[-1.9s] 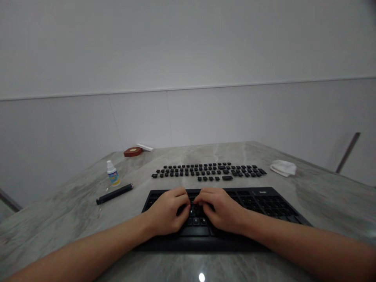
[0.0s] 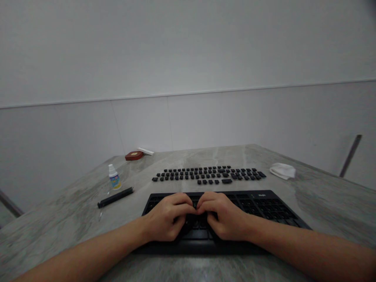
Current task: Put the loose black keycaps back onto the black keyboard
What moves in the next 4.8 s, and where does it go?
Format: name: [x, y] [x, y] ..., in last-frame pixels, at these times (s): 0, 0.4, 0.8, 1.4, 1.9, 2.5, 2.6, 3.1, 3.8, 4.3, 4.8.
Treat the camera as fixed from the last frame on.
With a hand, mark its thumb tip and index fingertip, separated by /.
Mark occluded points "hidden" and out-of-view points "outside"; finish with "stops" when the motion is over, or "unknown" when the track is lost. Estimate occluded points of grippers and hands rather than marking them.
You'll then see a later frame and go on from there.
left hand: [184, 213]/[199, 214] [183, 214]/[198, 219] [183, 212]/[197, 216] [182, 214]/[198, 219] [184, 213]/[201, 220] [182, 214]/[200, 219] [183, 214]/[201, 220] [184, 212]/[200, 221] [182, 210]/[194, 213] stops
right hand: [211, 215]/[196, 218] [205, 216]/[197, 218] [200, 214]/[198, 214] [201, 215]/[199, 218] [205, 214]/[202, 222] [203, 213]/[201, 223] [203, 213]/[201, 223] [204, 220]/[207, 229] [211, 178]/[210, 182] [199, 181]/[198, 182] [203, 186]/[200, 185]

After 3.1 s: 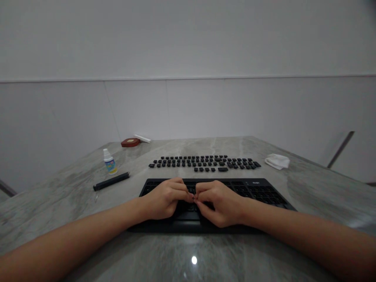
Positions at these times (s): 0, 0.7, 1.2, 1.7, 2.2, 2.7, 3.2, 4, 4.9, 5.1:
small black keycap: [196, 169] [196, 169] [197, 169] [198, 173] [199, 198] stops
left hand: [180, 197]/[196, 206] [179, 195]/[190, 199] [180, 195]/[190, 199] [180, 196]/[191, 198] [182, 207]/[202, 207] [182, 204]/[200, 206] [182, 203]/[199, 205] [182, 204]/[200, 205] [183, 204]/[200, 205] [183, 204]/[202, 203]
right hand: [200, 204]/[202, 213] [209, 167]/[207, 170] [196, 170]/[195, 170] [201, 173]/[197, 173] [204, 199]/[201, 201] [205, 199]/[203, 203] [204, 199]/[200, 202] [206, 201]/[202, 204] stops

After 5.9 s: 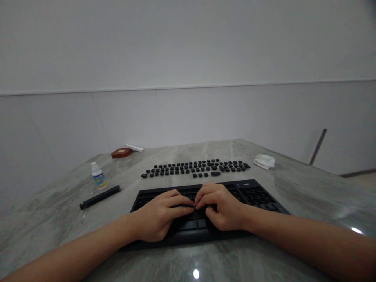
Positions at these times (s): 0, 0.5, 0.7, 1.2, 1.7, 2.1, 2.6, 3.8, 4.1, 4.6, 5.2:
black keyboard: [203, 213] [203, 213] [203, 213] [203, 213] [203, 213] [203, 213] [203, 213] [203, 213] [203, 213] [202, 211] [195, 206]
left hand: [174, 217]/[198, 214] [171, 217]/[199, 211] [173, 216]/[200, 211] [170, 217]/[199, 211] [171, 217]/[200, 213] [172, 216]/[199, 213] [171, 217]/[198, 213] [175, 214]/[192, 210] [175, 214]/[193, 211] [188, 247]/[198, 210] [171, 238]/[186, 202]

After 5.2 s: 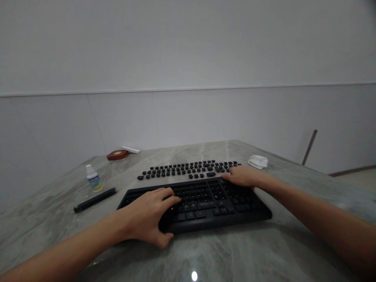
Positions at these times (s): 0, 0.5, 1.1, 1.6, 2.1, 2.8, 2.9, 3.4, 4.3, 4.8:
black keyboard: [190, 206] [184, 207] [183, 209] [180, 207] stops
small black keycap: [190, 176] [190, 176] [190, 176] [190, 176] [190, 175] [174, 200] [175, 205] stops
left hand: [167, 239]/[182, 202] [166, 190]/[164, 186] [167, 192]/[163, 190] [176, 171]/[176, 173] [175, 180]/[177, 176] [173, 181]/[174, 182] [175, 187]/[176, 185] [176, 209]/[180, 198] stops
right hand: [221, 177]/[232, 180] [200, 213]/[194, 190] [210, 238]/[199, 216] [193, 175]/[190, 175] [192, 176]/[190, 178] [177, 201]/[178, 201] [177, 206]/[179, 207] [176, 208]/[179, 209] [178, 208]/[180, 208] [180, 206]/[181, 208]

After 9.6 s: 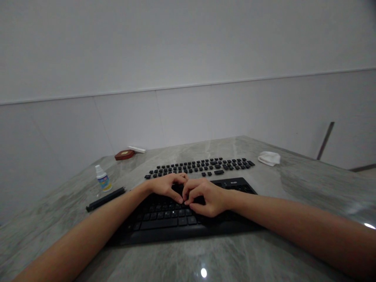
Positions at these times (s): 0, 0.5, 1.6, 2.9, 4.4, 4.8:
small black keycap: [204, 174] [204, 174] [204, 174] [203, 174] [189, 205] [190, 205]
left hand: [184, 206]/[188, 198] [175, 207]/[183, 211] [178, 209]/[182, 218] [180, 227]/[185, 216] [177, 224]/[188, 211] [178, 224]/[189, 211]
right hand: [192, 207]/[191, 211] [199, 208]/[189, 214] [200, 211]/[188, 216] [205, 174]/[203, 175] [194, 205]/[193, 208] [194, 206]/[193, 210]

